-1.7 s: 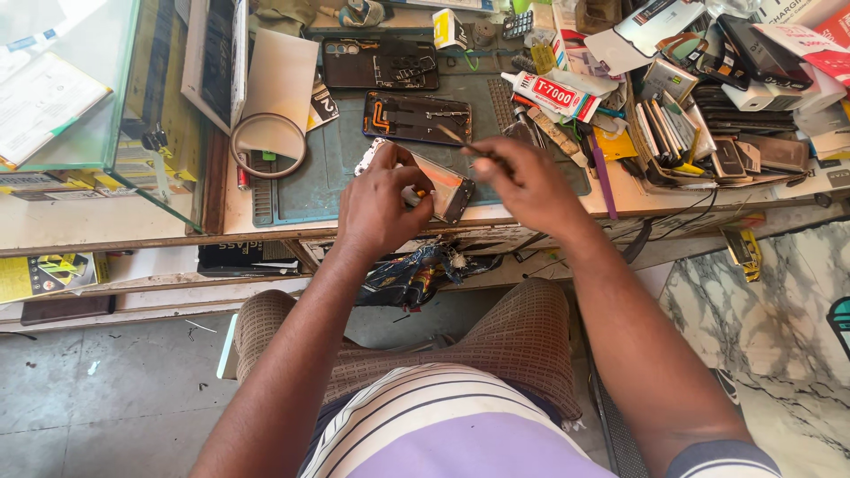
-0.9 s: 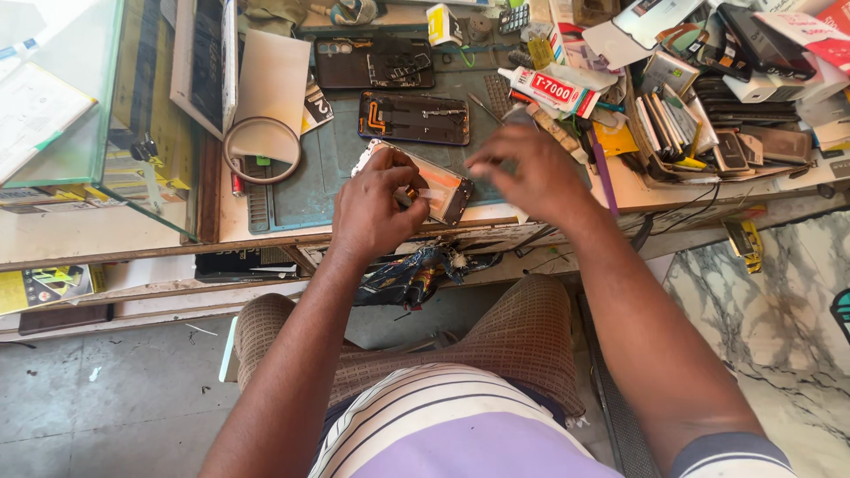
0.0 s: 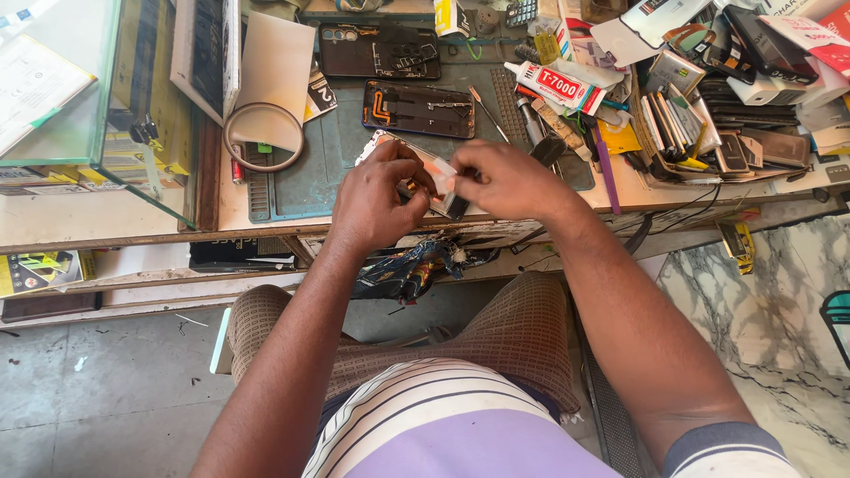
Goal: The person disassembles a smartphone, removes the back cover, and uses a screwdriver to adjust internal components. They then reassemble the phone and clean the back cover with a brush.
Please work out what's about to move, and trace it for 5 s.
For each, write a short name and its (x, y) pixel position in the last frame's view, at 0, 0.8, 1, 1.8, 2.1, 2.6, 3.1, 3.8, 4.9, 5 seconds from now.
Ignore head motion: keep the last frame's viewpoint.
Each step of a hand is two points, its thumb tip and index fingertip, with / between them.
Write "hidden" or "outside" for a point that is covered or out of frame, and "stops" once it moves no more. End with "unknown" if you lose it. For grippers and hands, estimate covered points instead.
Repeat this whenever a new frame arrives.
smartphone body frame: (428, 175) (425, 178) (424, 180) (423, 175) (424, 177) (426, 172) (436, 231) (440, 241) (437, 262) (437, 262)
left hand: (420, 194)/(424, 189) (415, 177)/(420, 157) (418, 172)/(421, 151) (410, 171)/(425, 159) (409, 173)/(424, 160) (373, 171)/(385, 160) (419, 244)/(409, 215) (422, 246)/(413, 219) (404, 230)/(410, 231) (405, 231)/(410, 231)
right hand: (456, 185)/(462, 177) (453, 192)/(453, 174) (450, 186)/(447, 171) (453, 184)/(449, 143) (454, 182)/(451, 150) (466, 195)/(462, 165) (476, 260)/(472, 232) (479, 269)/(474, 249) (476, 290)/(471, 267) (478, 288)/(471, 267)

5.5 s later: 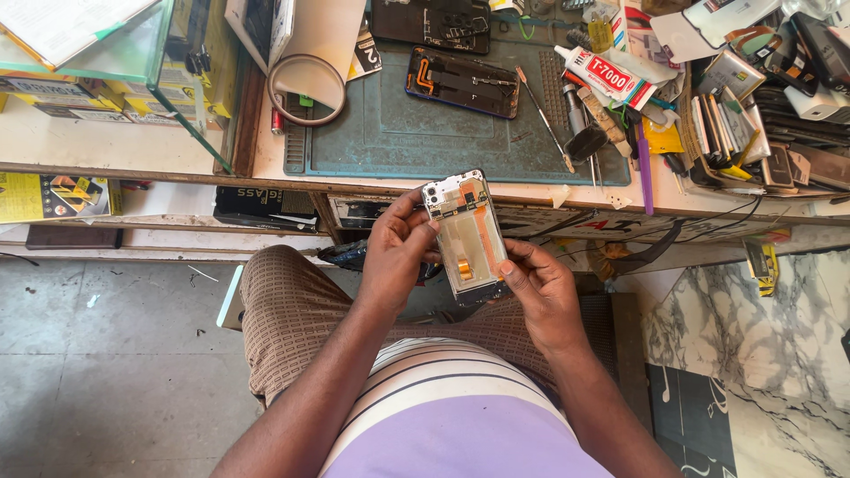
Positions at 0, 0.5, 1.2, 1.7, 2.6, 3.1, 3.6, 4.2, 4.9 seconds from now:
smartphone body frame: (465, 236) (469, 235) (464, 235) (453, 247) (419, 251) (412, 251) (411, 259) (420, 269) (425, 281)
phone display panel with silver backing: hidden hidden hidden hidden (420, 252) (413, 251) (412, 259) (422, 269) (427, 281)
left hand: (436, 221)/(436, 192) (450, 239)/(439, 177) (449, 230)/(427, 178) (428, 207)/(424, 180) (322, 212)/(424, 174) (312, 216)/(415, 171) (312, 218)/(430, 178) (339, 222)/(456, 197) (354, 225)/(470, 214)
right hand: (505, 266)/(496, 248) (508, 264)/(499, 246) (499, 270)/(496, 246) (468, 297)/(475, 260) (497, 277)/(495, 259) (489, 281)/(482, 264) (505, 257)/(500, 242) (530, 145)/(527, 134) (528, 134)/(533, 124)

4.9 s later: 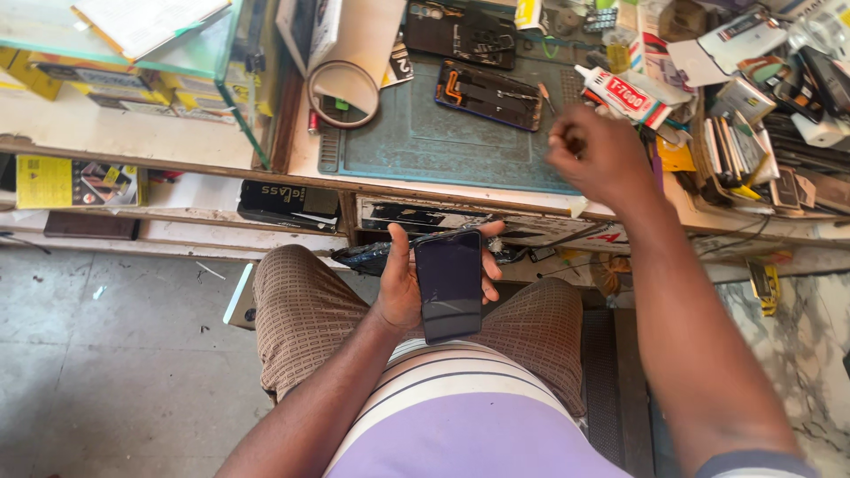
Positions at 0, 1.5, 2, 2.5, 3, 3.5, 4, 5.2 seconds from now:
smartphone body frame: (449, 284) (474, 311) stops
phone display panel with silver backing: (450, 284) (475, 311) stops
small razor blade: hidden (502, 256) (504, 256) (493, 260) (479, 259) (478, 260) (482, 265) (483, 257)
left hand: (385, 226)/(493, 223) (444, 247)/(506, 274) (449, 247)/(511, 268) (445, 245)/(510, 286) (448, 243)/(511, 291) (462, 267)/(481, 245) (461, 248)/(517, 289) (464, 260)/(475, 240)
right hand: (550, 151)/(555, 142) (516, 265)/(514, 251) (518, 260)/(517, 248) (504, 261)/(506, 252) (492, 261)/(494, 249) (500, 266)/(493, 251) (503, 259)/(491, 253) (505, 260)/(496, 251)

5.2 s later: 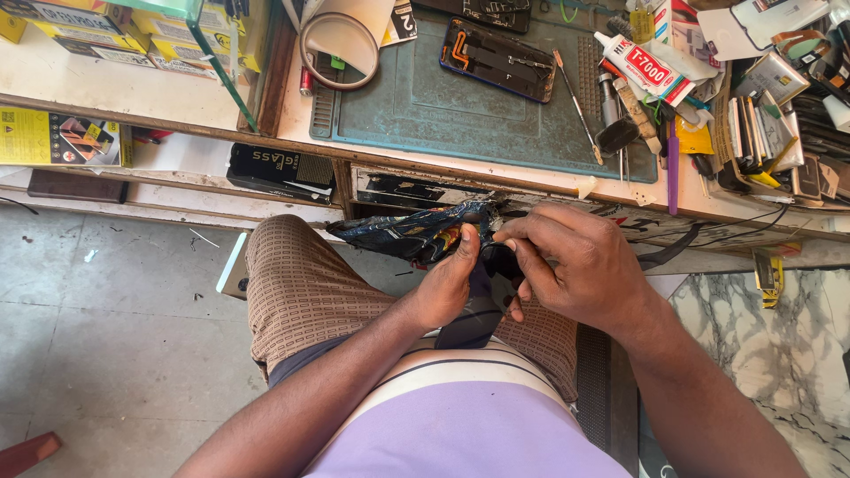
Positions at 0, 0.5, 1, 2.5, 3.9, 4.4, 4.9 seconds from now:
left hand: (468, 241)/(481, 219) (466, 236)/(481, 219) (471, 254)/(477, 212) (465, 227)/(490, 226) (473, 228)/(528, 281) (463, 222)/(523, 275) (466, 224)/(511, 247)

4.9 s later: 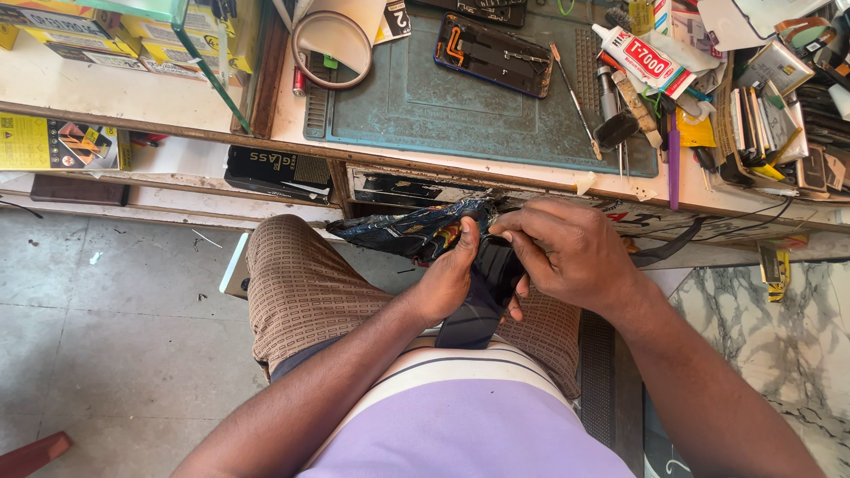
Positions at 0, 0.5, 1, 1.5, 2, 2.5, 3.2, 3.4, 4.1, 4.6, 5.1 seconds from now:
smartphone body frame: (481, 292) (479, 295) (480, 295) (480, 293) (477, 291) (466, 263) (476, 263) (476, 263) (468, 255) (455, 240) (459, 239)
phone display panel with silver backing: (482, 292) (480, 295) (483, 295) (484, 293) (480, 291) (473, 264) (481, 261) (482, 261) (481, 255) (468, 243) (475, 242)
small razor blade: (489, 232) (486, 235) (483, 238) (486, 238) (481, 233) (523, 183) (579, 117) stops
left hand: (463, 221)/(510, 243) (460, 223)/(496, 234) (460, 222)/(521, 269) (464, 224)/(530, 261) (474, 261)/(520, 254) (468, 241)/(491, 212) (499, 280)/(487, 218) (496, 280)/(487, 217) (488, 255)/(478, 205) (475, 228)/(460, 192) (477, 235)/(464, 187)
right hand: (510, 236)/(500, 226) (511, 246)/(498, 228) (505, 238)/(497, 229) (509, 234)/(497, 231) (501, 228)/(493, 230) (596, 133)/(579, 107) (490, 263)/(493, 208) (495, 261)/(492, 214) (498, 257)/(489, 197) (469, 284)/(475, 206) (478, 282)/(474, 206)

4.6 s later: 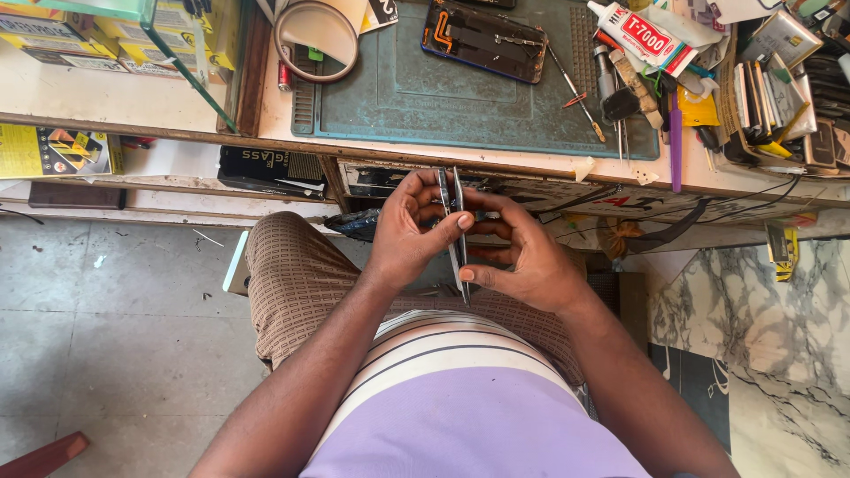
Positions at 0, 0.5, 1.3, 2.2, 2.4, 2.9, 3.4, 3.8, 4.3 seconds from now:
smartphone body frame: (449, 232) (453, 231) (455, 231) (443, 215) (443, 214) (445, 213) (434, 205) (422, 204) (407, 203)
phone display panel with silver backing: (462, 235) (469, 234) (475, 227) (520, 226) (526, 228) (547, 233) (554, 235) (556, 242) (549, 255)
left hand: (469, 220)/(453, 182) (471, 227)/(456, 178) (474, 236)/(457, 178) (424, 239)/(438, 151) (430, 246)/(440, 150) (437, 244)/(442, 147) (391, 204)/(418, 134) (362, 200)/(400, 134) (336, 200)/(379, 133)
right hand: (464, 278)/(468, 197) (473, 276)/(468, 196) (469, 279)/(479, 196) (498, 276)/(533, 186) (503, 276)/(539, 189) (520, 279)/(564, 191) (524, 277)/(582, 198) (524, 283)/(587, 203) (510, 284)/(575, 217)

